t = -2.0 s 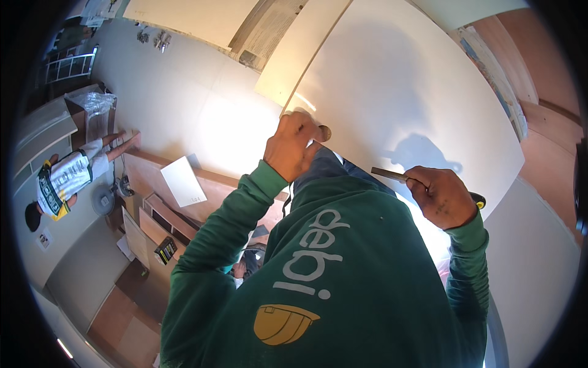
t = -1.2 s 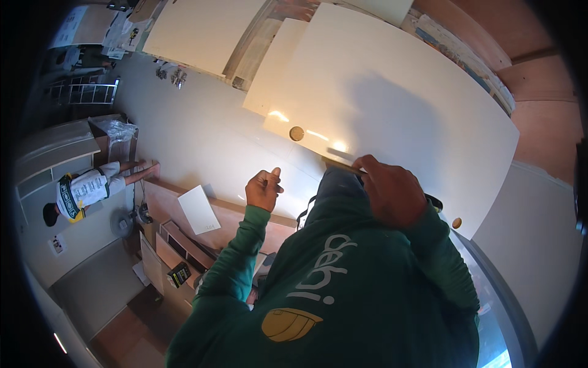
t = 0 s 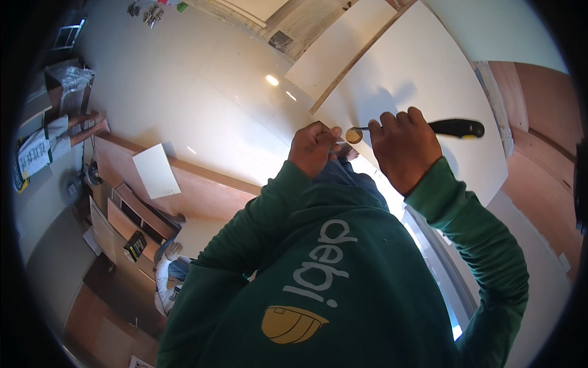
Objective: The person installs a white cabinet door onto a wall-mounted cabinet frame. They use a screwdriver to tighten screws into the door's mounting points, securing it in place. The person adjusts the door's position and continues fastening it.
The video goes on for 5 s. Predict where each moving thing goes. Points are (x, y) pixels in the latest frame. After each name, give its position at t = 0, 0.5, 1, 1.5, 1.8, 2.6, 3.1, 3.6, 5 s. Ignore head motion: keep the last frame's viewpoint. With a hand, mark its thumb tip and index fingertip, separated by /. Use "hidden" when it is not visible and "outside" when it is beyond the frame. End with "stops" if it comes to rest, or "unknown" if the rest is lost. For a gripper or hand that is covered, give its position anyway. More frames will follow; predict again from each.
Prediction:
metal file with black and yellow handle: (418, 130) (422, 124) (431, 148) (468, 254) (449, 244) (470, 234) (455, 200) (458, 211) outside
white cabinet door with two round hinge holes: (423, 110) (423, 110) (423, 110) (423, 110) (423, 110) (423, 110) (411, 113) (415, 118) (503, 347)
left hand: (338, 128)/(338, 138) (343, 128)/(344, 133) (326, 123)/(334, 132) (332, 135)/(331, 136) (405, 193)/(392, 185) (406, 198)/(397, 196) (311, 53)/(285, 45) (354, 46)/(325, 32) unknown
right hand: (385, 141)/(387, 140) (391, 131)/(391, 132) (412, 138)/(405, 132) (464, 245)/(467, 241) (445, 237)/(445, 231) (462, 231)/(463, 227) (468, 184)/(456, 185) (465, 201)/(452, 206) outside

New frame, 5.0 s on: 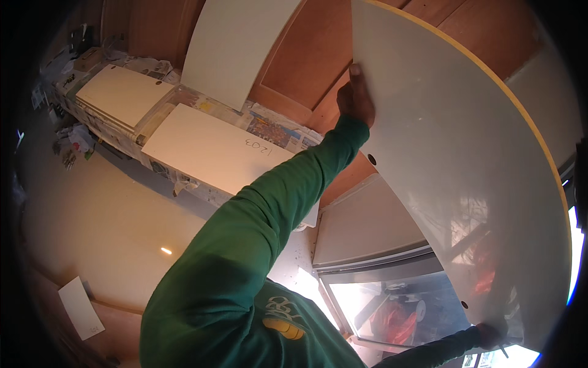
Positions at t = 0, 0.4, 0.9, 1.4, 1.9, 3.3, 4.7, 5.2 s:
metal file with black and yellow handle: (498, 342) outside (474, 309) (403, 220) (242, 150) (152, 132) (160, 124) (194, 248)
white cabinet door with two round hinge holes: (469, 175) (498, 198) (429, 147) (238, 132) (132, 144) (131, 119) (131, 90) (131, 90)
plain white cabinet door: (234, 44) (234, 44) (234, 44) (234, 44) (234, 44) (234, 44) (234, 44) (247, 19)
left hand: (349, 64)/(370, 78) (387, 74)/(418, 77) (312, 74)/(341, 79) (105, 101)/(123, 130) (55, 133)/(55, 152) (96, 88)/(90, 93) (124, 37)/(126, 30) (230, 3)/(222, 7)

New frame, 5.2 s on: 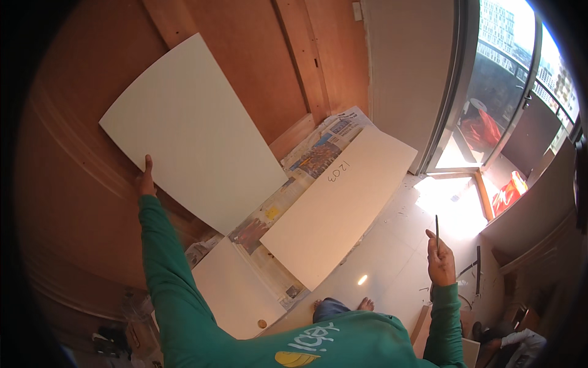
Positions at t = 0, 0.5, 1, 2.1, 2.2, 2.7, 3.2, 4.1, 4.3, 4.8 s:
metal file with black and yellow handle: (438, 247) (418, 173) (375, 115) (426, 84) (426, 87) (423, 117) (420, 133) (386, 138) (384, 137) (373, 132)
plain white cabinet door: (193, 138) (196, 126) (207, 102) (362, 144) (367, 151) (366, 173) (366, 172) (334, 197) stops
left hand: (150, 157)/(145, 171) (148, 166)/(148, 175) (152, 173)/(149, 181) (402, 128)/(398, 119) (408, 137)/(405, 130) (424, 170)/(419, 156) (314, 213)/(304, 231) (295, 255)/(292, 274) (296, 257)/(292, 275) (288, 267)/(285, 277)
right hand: (432, 239)/(430, 233) (410, 156)/(402, 163) (360, 103)/(359, 114) (416, 71)/(409, 80) (417, 84)/(413, 95) (415, 116)/(415, 123) (414, 133)/(414, 139) (378, 138)/(380, 140) (376, 136)/(380, 139) (368, 136)/(379, 135)

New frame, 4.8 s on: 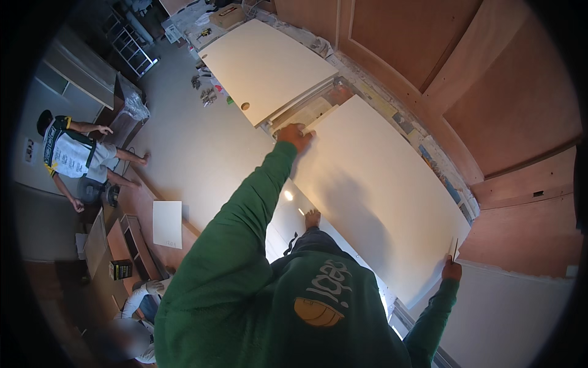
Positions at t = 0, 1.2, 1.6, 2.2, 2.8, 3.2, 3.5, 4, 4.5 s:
metal file with black and yellow handle: (451, 262) (361, 227) (316, 192) (321, 189) (320, 188) (320, 186) (324, 189) (325, 190) (324, 185)
plain white cabinet door: (381, 193) (362, 184) (371, 185) (367, 182) stops
left hand: (311, 134)/(301, 131) (303, 174)/(306, 177) (308, 174)/(310, 179) (307, 176)/(306, 181) (307, 175)/(306, 182) (305, 177)/(305, 183) stops
right hand: (449, 254)/(447, 269) (359, 217)/(361, 217) (313, 183)/(316, 188) (309, 179)/(315, 179) (309, 181)/(312, 182) (310, 180)/(313, 181) stops

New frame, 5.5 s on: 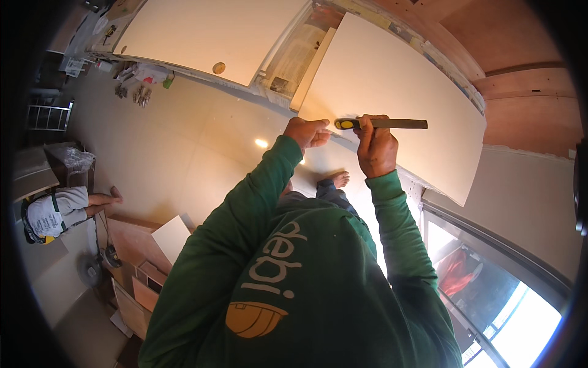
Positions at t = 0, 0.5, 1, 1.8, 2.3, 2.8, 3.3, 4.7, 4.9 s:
metal file with black and yellow handle: (381, 123) (396, 122) (384, 125) (397, 133) (382, 135) (381, 143) (384, 144) stops
left hand: (327, 118)/(326, 124) (326, 121)/(325, 128) (326, 120)/(324, 128) (321, 119)/(326, 131) (325, 118)/(329, 133) stops

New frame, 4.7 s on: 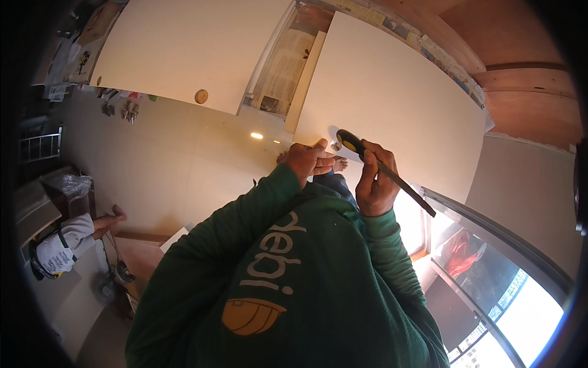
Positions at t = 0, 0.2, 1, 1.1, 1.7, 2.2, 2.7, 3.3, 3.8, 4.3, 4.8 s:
metal file with black and yellow handle: (386, 170) (388, 171) (389, 170) (373, 165) (377, 165) (377, 162) (373, 165) (371, 158) (373, 154) (430, 187) (449, 251)
left hand: (325, 140)/(327, 148) (326, 140)/(328, 148) (326, 138)/(328, 147) (326, 139)/(328, 149) (328, 139)/(329, 149) (327, 139)/(330, 148) (326, 139)/(330, 151) (327, 139)/(332, 151) (329, 138)/(335, 152) (329, 146)/(337, 160) (423, 194)/(412, 194)
right hand: (366, 153)/(363, 144) (367, 156)/(365, 146) (367, 154)/(365, 144) (366, 155)/(364, 145) (365, 154)/(362, 149) (365, 153)/(361, 147) (363, 154)/(362, 146) (359, 150)/(357, 146) (364, 148)/(359, 143) (433, 183)/(420, 174) (450, 243)/(445, 238)

